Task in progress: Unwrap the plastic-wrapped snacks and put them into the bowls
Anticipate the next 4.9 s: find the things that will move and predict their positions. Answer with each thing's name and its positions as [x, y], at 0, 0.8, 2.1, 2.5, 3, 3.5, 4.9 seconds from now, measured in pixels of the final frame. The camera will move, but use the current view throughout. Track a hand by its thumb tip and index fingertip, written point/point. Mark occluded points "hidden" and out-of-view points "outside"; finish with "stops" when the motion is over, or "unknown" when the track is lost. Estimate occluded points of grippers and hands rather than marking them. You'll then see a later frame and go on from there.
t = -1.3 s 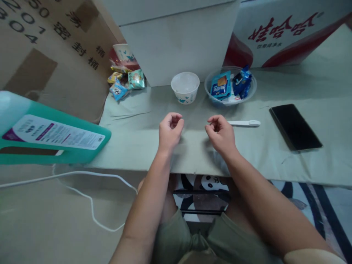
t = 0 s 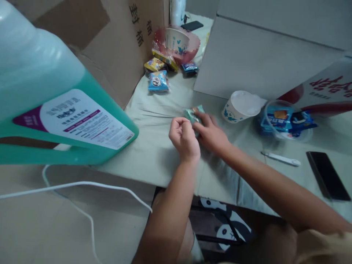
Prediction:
green snack packet: [194, 115] [263, 144] [238, 124] [261, 157] [260, 154] [259, 155] [254, 151]
clear plastic wrap: [194, 115] [260, 149] [239, 125] [262, 158] [260, 155] [260, 157] [253, 148]
white utility knife: [282, 158] [282, 158] [261, 156] [274, 151] [281, 155] stops
left hand: [187, 118]/[187, 125] [274, 157]/[251, 139] [243, 132]/[227, 125] [256, 156]/[243, 132] [251, 161]/[248, 148] [255, 160]/[253, 156] [212, 136]/[212, 128]
right hand: [199, 134]/[191, 132] [285, 153]/[278, 145] [267, 159]/[258, 159] [275, 157]/[274, 150] [268, 167]/[268, 155] [267, 164]/[263, 148] [301, 164]/[295, 154]

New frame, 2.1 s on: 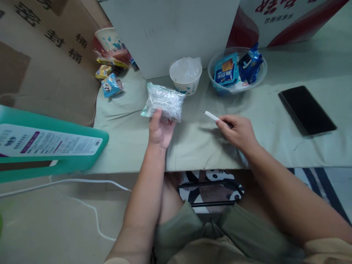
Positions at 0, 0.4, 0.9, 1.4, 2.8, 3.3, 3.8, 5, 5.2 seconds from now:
green snack packet: [163, 102] [206, 123] [205, 121] [207, 122] [201, 120] [202, 123] [202, 132] [276, 55] [236, 58]
clear plastic wrap: [165, 103] [207, 124] [205, 121] [207, 123] [195, 117] [199, 123] [200, 145] [195, 141] [196, 138]
white utility knife: [219, 120] [238, 111] [246, 111] stops
left hand: [164, 109]/[165, 106] [198, 124]/[184, 106] [202, 130]/[198, 118] [201, 128]/[201, 124] [159, 120]/[155, 113] [186, 126]/[185, 128] [178, 140]/[172, 137] [165, 123]/[163, 123] [166, 121]/[165, 121]
right hand: [216, 122]/[214, 125] [234, 117]/[233, 109] [216, 130]/[213, 118] [221, 126]/[213, 113] [251, 115]/[244, 107] [227, 131]/[223, 133] [222, 147]/[214, 143] [262, 70]/[271, 60] [235, 59]/[255, 39]

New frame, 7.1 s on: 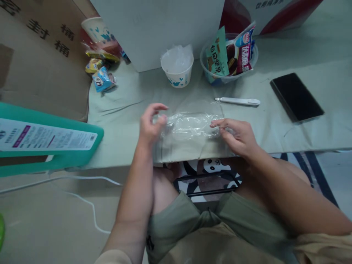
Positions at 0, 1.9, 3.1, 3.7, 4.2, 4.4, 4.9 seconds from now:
clear plastic wrap: [190, 125] [225, 112] [192, 113] [188, 126] [194, 144] [197, 138] [194, 128]
left hand: [165, 115]/[162, 111] [172, 127]/[173, 106] [156, 120]/[158, 128] [154, 116]/[151, 125] [171, 130]/[171, 116] [180, 133]/[177, 115] [190, 125]/[190, 121]
right hand: [220, 131]/[221, 135] [272, 121]/[266, 127] [250, 102]/[239, 115] [220, 124]/[228, 102] [215, 143]/[214, 114] [204, 143]/[201, 122] [204, 124]/[205, 122]

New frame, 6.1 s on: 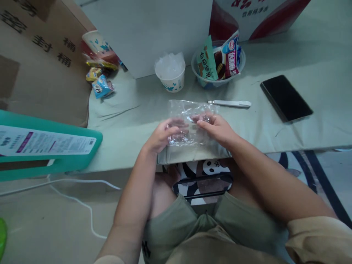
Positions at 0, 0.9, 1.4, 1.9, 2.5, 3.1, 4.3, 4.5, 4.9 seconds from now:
green snack packet: [206, 62] [206, 62] [206, 62] [206, 62] [206, 62] [301, 13] outside hidden hidden
clear plastic wrap: [189, 122] [191, 116] [160, 99] [169, 67] [170, 61] [218, 39] outside hidden hidden
white paper cup with blue print: [171, 73] [171, 73] [171, 73] [171, 73] [170, 68] [214, 49] outside hidden hidden
clear plastic bowl of snacks: [218, 66] [218, 66] [218, 66] [218, 66] [216, 64] [306, 28] outside outside outside
left hand: [179, 128]/[180, 121] [178, 118]/[174, 112] [159, 99]/[151, 100] [178, 78]/[178, 78] [179, 79]/[177, 80] [217, 61]/[216, 62] [261, 59]/[264, 54] [260, 60]/[263, 56] [240, 52]/[245, 45]
right hand: [193, 123]/[199, 124] [196, 120]/[200, 117] [206, 103]/[201, 107] [202, 99]/[198, 108] [232, 69]/[232, 71] [314, 52]/[311, 48] outside/[349, 21] unknown

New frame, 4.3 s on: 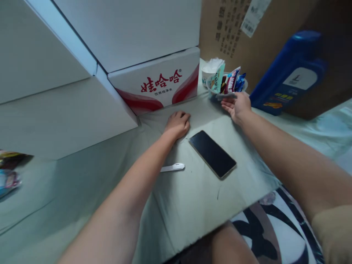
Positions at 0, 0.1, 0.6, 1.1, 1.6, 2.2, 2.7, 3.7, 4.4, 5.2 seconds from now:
clear plastic bowl of snacks: [228, 87] [223, 83] [209, 71] stops
white paper cup with blue print: [1, 142] [1, 142] [1, 142] [1, 142] [1, 142] outside [8, 139] outside [103, 187] [133, 161]
pink scalloped plastic bowl: [2, 150] [2, 150] [2, 150] [2, 150] [2, 150] outside [4, 151] outside [99, 197] [114, 174]
blue snack packet in plastic wrap: hidden hidden hidden hidden hidden hidden hidden outside [66, 214] [24, 232]
left hand: [188, 122]/[191, 116] [188, 122]/[190, 117] [159, 129]/[162, 122] outside [18, 250]/[10, 256] [20, 244]/[4, 259] [24, 246]/[10, 259] outside outside unknown

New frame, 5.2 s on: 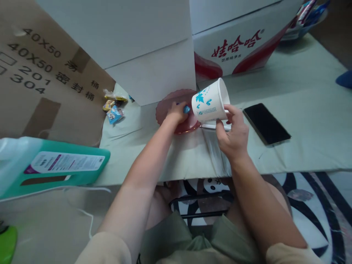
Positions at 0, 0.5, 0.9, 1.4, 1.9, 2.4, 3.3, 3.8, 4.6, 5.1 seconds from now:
white utility knife: [216, 127] [216, 127] [216, 127] [216, 127] [216, 127] [214, 129] [237, 119] [206, 124] [192, 146] [187, 144]
white paper cup with blue print: [211, 102] [175, 115] [157, 138] [152, 117] stops
pink scalloped plastic bowl: [180, 116] [186, 109] stops
blue snack packet in plastic wrap: [142, 130] [131, 131] [122, 138] [129, 133] [116, 134] [134, 169] [150, 138] [144, 139] [172, 144] [175, 139]
right hand: [219, 121]/[219, 107] [172, 140]/[161, 138] [152, 148]/[145, 151] [160, 148]/[150, 146] [195, 139]/[197, 121] [200, 133]/[205, 117] [225, 129]/[227, 123] [195, 129]/[199, 125] [179, 150]/[176, 145] [179, 149]/[176, 141]

